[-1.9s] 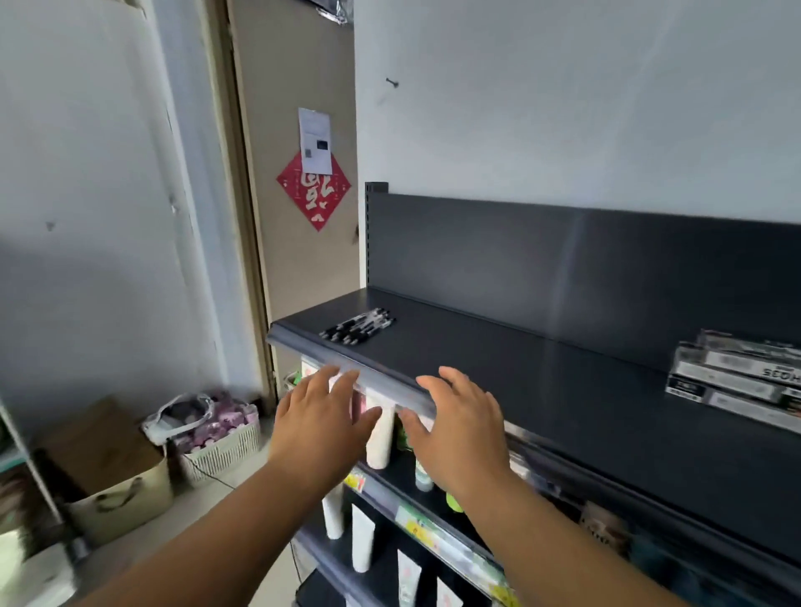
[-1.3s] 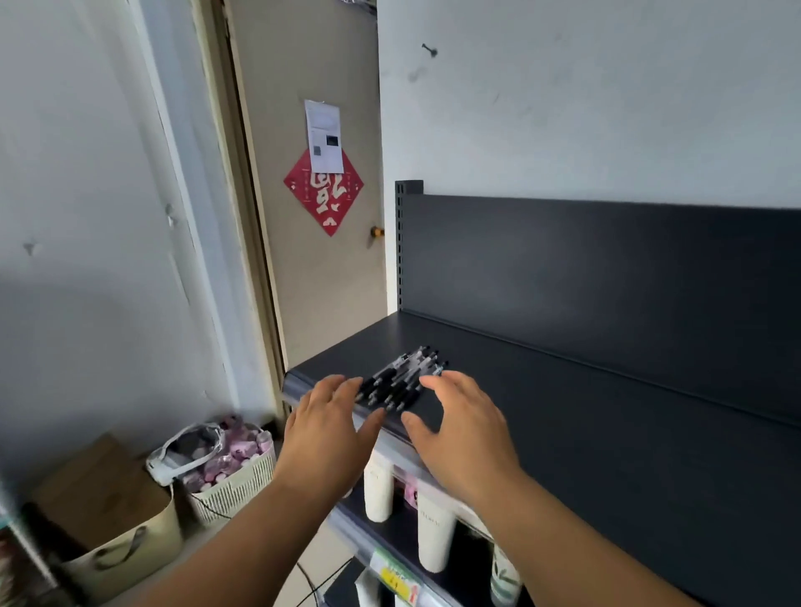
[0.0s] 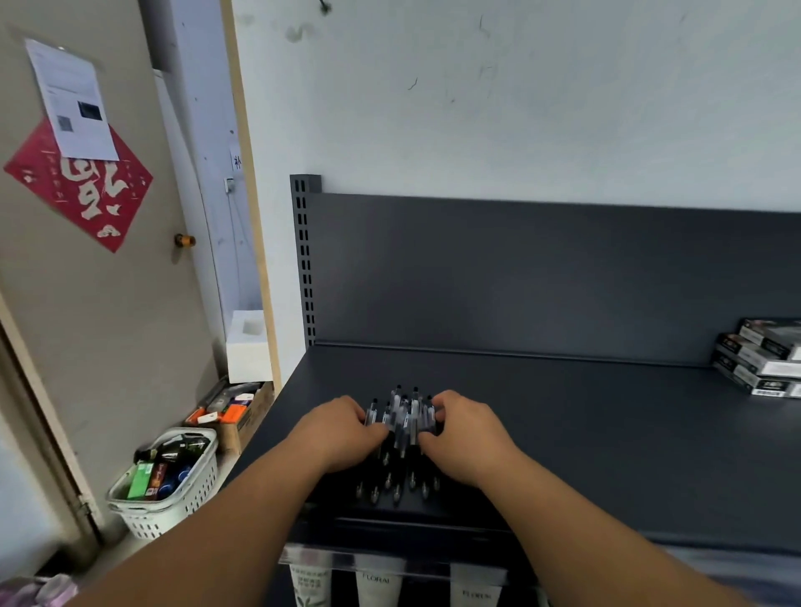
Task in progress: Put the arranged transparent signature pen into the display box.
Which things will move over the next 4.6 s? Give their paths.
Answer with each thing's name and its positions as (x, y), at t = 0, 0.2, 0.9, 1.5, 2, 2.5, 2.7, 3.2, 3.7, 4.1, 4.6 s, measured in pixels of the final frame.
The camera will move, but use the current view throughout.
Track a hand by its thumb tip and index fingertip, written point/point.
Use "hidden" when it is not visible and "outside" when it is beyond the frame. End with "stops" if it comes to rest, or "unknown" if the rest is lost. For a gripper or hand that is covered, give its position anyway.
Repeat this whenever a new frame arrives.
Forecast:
bunch of transparent black pens: (383, 436) (382, 434) (376, 427) (366, 420) (403, 372) outside outside outside outside outside outside
bunch of transparent black pens: (423, 436) (423, 434) (439, 434) (464, 425) (556, 416) outside outside outside outside outside outside
left hand: (383, 423)/(366, 430) (383, 427)/(364, 434) (384, 436)/(353, 441) (370, 417)/(356, 429) (401, 373)/(405, 380) outside outside outside outside outside outside
right hand: (420, 428)/(431, 392) (417, 438)/(433, 391) (436, 455)/(449, 436) (471, 434)/(487, 440) (550, 415)/(543, 422) outside outside outside outside outside outside

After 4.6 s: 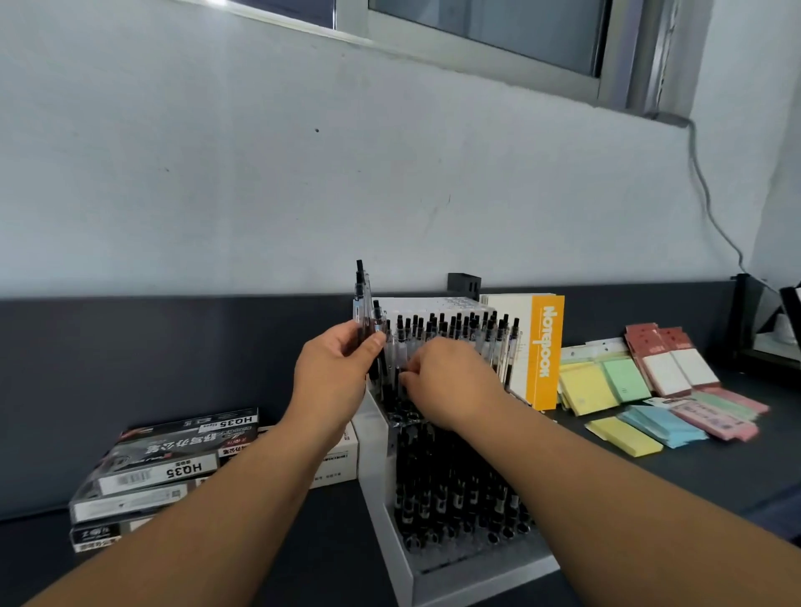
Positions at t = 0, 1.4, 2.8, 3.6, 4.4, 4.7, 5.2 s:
bunch of transparent black pens: (368, 328) (370, 344) (367, 346) (358, 349) (390, 345) (397, 352) (385, 371)
left hand: (382, 332)/(372, 319) (381, 351)/(386, 338) (382, 354)/(390, 347) (375, 353)/(384, 347) (419, 338)/(418, 318) (428, 352)/(427, 334) (413, 387)/(388, 377)
right hand: (402, 372)/(411, 381) (407, 329)/(411, 322) (387, 325)/(394, 339) (400, 322)/(410, 340) (451, 298)/(447, 283) (432, 333)/(427, 321) (421, 355)/(420, 341)

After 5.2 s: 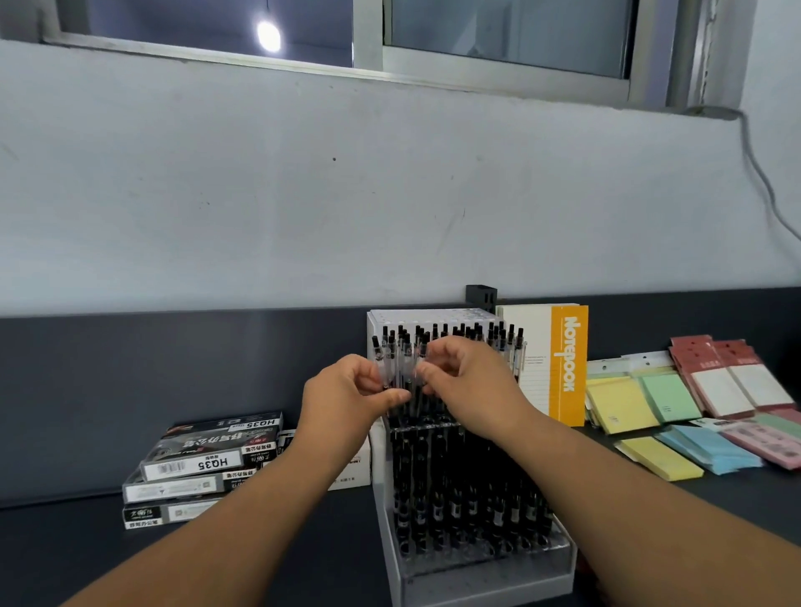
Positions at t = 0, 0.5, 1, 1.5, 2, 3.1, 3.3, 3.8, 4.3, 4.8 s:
left hand: (408, 394)/(384, 384) (417, 402)/(389, 394) (415, 403)/(391, 395) (258, 446)/(224, 402) outside outside outside outside outside outside
right hand: (415, 363)/(418, 351) (408, 364)/(413, 357) (404, 370)/(413, 363) (240, 426)/(252, 375) outside outside outside outside outside outside

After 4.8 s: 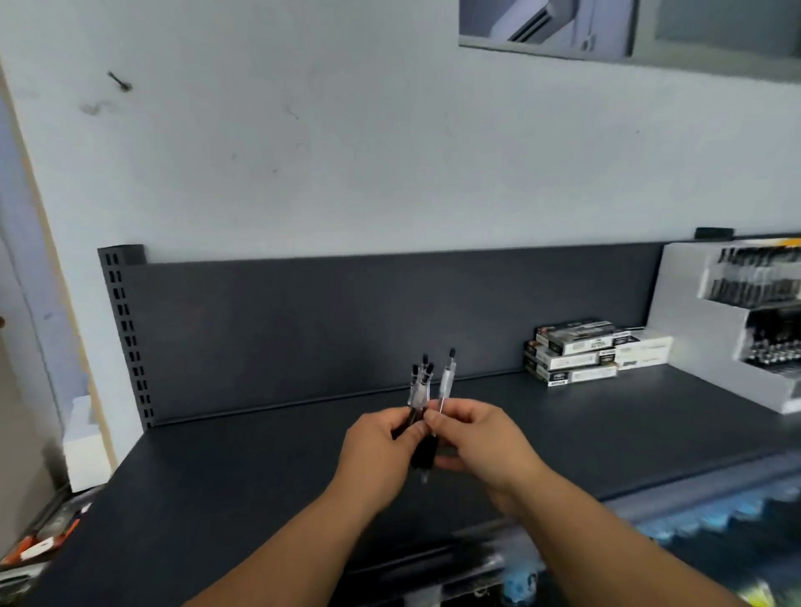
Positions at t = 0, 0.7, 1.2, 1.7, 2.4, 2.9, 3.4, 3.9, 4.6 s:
small bunch of transparent black pens: (425, 413) outside (773, 246) (733, 244) (729, 253) (748, 258) (742, 257) (741, 263) (791, 246)
left hand: (425, 422)/(438, 421) outside outside (785, 240)/(788, 240) (790, 248)/(793, 248) outside (791, 255)/(800, 255) (787, 260)/(788, 262) outside
right hand: (426, 417)/(416, 412) outside outside (765, 268)/(771, 277) (778, 282)/(779, 287) (794, 239)/(785, 243) (765, 273)/(777, 281) (767, 278)/(776, 292) outside

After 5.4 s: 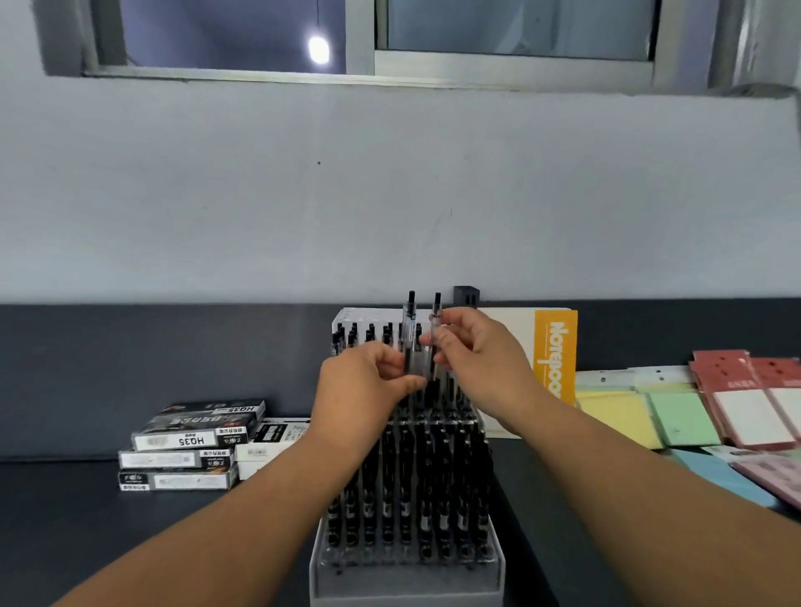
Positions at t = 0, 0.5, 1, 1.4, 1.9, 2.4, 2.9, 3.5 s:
small bunch of transparent black pens: (419, 353) (417, 370) (415, 377) stops
left hand: (425, 377)/(407, 365) (430, 393)/(406, 382) (430, 399)/(408, 394) (418, 366)/(410, 348) (415, 342)/(406, 335) (410, 346)/(406, 349) (394, 331)/(389, 344) (390, 330)/(392, 332)
right hand: (436, 326)/(430, 313) (432, 352)/(423, 338) (423, 355)/(419, 338) (415, 356)/(416, 348) (415, 363)/(421, 374) (405, 369)/(421, 366) (411, 356)/(421, 353) (416, 361)/(427, 347)

